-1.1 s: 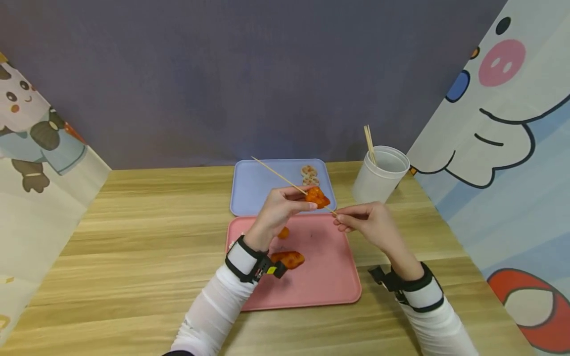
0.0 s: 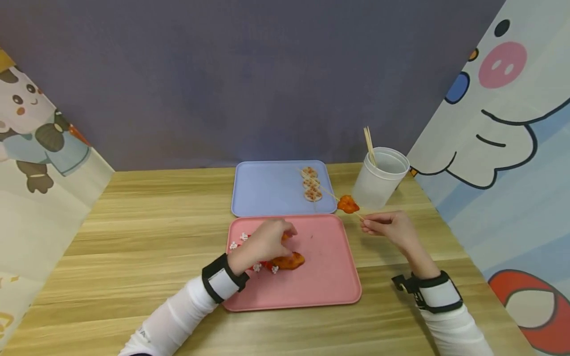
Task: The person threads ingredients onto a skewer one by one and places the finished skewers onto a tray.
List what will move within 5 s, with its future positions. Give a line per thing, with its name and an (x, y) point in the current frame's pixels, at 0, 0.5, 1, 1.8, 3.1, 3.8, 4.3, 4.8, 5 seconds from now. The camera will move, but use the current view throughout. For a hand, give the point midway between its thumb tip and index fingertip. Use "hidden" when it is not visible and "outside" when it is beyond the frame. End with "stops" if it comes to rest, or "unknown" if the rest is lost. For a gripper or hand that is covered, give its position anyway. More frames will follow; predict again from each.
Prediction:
orange chicken chunk: (348, 205) (357, 204) (359, 203) (343, 198) (332, 203) (331, 208) stops
long orange chicken wing: (289, 262) (290, 261) (290, 262) (270, 207) (231, 157) (233, 159) (234, 160) (237, 162) (240, 163)
bamboo skewer: (336, 197) (347, 197) (347, 196) (326, 188) (308, 192) (304, 196) stops
left hand: (297, 246) (291, 264) (290, 262) (275, 208) (229, 150) (230, 152) (231, 153) (235, 154) (237, 155)
right hand: (369, 221) (378, 220) (379, 220) (365, 214) (357, 220) stops

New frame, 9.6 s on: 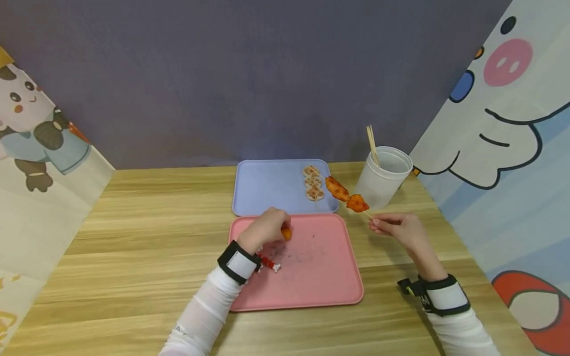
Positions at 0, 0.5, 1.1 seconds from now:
orange chicken chunk: (357, 204) (352, 197) (340, 188)
long orange chicken wing: (337, 189) (331, 181) (316, 172)
small orange ball: (287, 233) (282, 209) (261, 176)
bamboo skewer: (343, 193) (337, 187) (323, 177)
left hand: (289, 237) (286, 212) (265, 176)
right hand: (378, 220) (373, 214) (360, 205)

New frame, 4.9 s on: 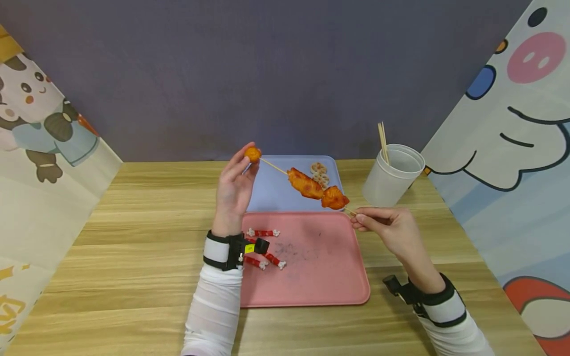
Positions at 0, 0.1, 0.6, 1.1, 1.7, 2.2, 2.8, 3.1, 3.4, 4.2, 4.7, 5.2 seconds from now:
orange chicken chunk: (334, 199) (334, 198) (332, 201) (330, 203) (331, 206) (328, 207) (324, 209) (319, 216) (313, 216) (305, 193) stops
long orange chicken wing: (305, 184) (305, 185) (303, 185) (302, 189) (302, 192) (300, 193) (297, 193) (297, 195) (295, 194) (299, 178) stops
small orange ball: (253, 154) (253, 155) (264, 160) (268, 168) (269, 175) (267, 176) (272, 176) (277, 175) (277, 173) (295, 165) stops
bamboo skewer: (312, 187) (312, 188) (310, 189) (309, 193) (310, 195) (307, 196) (304, 197) (304, 202) (301, 202) (302, 187) stops
left hand: (250, 150) (251, 151) (262, 158) (268, 166) (269, 175) (269, 175) (273, 176) (275, 175) (274, 172) (164, 183) (159, 181) (152, 181)
right hand: (360, 215) (360, 215) (356, 218) (354, 220) (354, 222) (352, 223) (344, 229) (336, 238) (328, 239) (310, 208) (307, 209) (306, 213)

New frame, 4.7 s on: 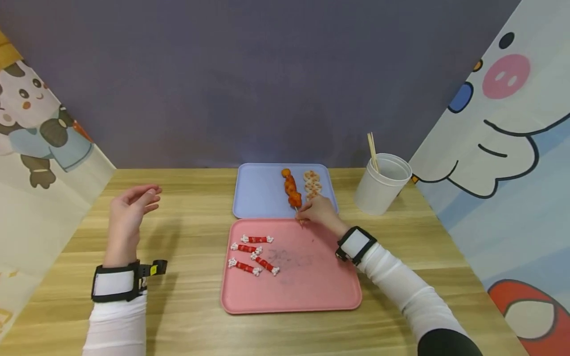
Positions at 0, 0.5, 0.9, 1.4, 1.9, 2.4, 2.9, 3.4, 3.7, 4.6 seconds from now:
bamboo skewer: hidden hidden hidden hidden hidden hidden (379, 167) (391, 166) (395, 163) (357, 167)
left hand: (156, 187) (149, 186) (148, 188) (176, 186) (206, 176) (223, 176) (224, 176) (230, 177) (230, 177) (256, 181)
right hand: (300, 215) (299, 218) (302, 214) (386, 169) (382, 163) (384, 162) (385, 161) (405, 154) (418, 155) (384, 162)

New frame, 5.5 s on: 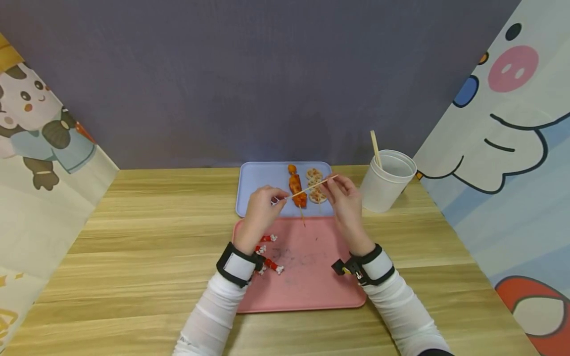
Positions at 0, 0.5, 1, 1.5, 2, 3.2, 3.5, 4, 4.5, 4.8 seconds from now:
bamboo skewer: (305, 190) (294, 178) (269, 176) (285, 191) (293, 196) (337, 192) (338, 192) (330, 187) (313, 189) (311, 193)
red and white crab stick: (265, 238) (265, 238) (265, 238) (265, 238) (265, 238) (264, 238) (264, 238) (267, 215) (261, 180) (258, 169)
left hand: (290, 198) (286, 197) (287, 192) (297, 196) (298, 198) (260, 241) (259, 240) (260, 222) (256, 185) (253, 176)
right hand: (333, 179) (333, 173) (340, 196) (331, 217) (334, 221) (375, 216) (376, 215) (368, 212) (358, 212) (358, 215)

